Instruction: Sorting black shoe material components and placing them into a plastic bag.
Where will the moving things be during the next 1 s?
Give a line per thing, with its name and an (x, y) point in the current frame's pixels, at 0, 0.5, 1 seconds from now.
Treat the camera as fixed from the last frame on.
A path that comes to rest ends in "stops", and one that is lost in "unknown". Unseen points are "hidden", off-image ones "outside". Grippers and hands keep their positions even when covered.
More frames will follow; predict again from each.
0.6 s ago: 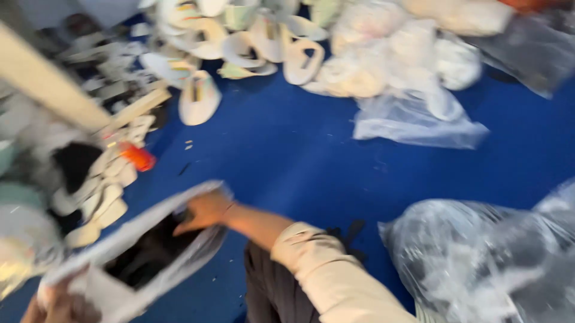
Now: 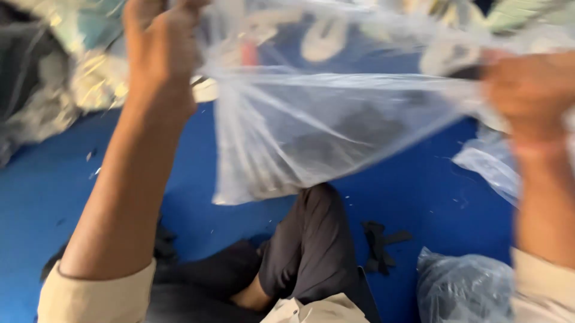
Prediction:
clear plastic bag with black pieces: (328, 112) (289, 148) (250, 183)

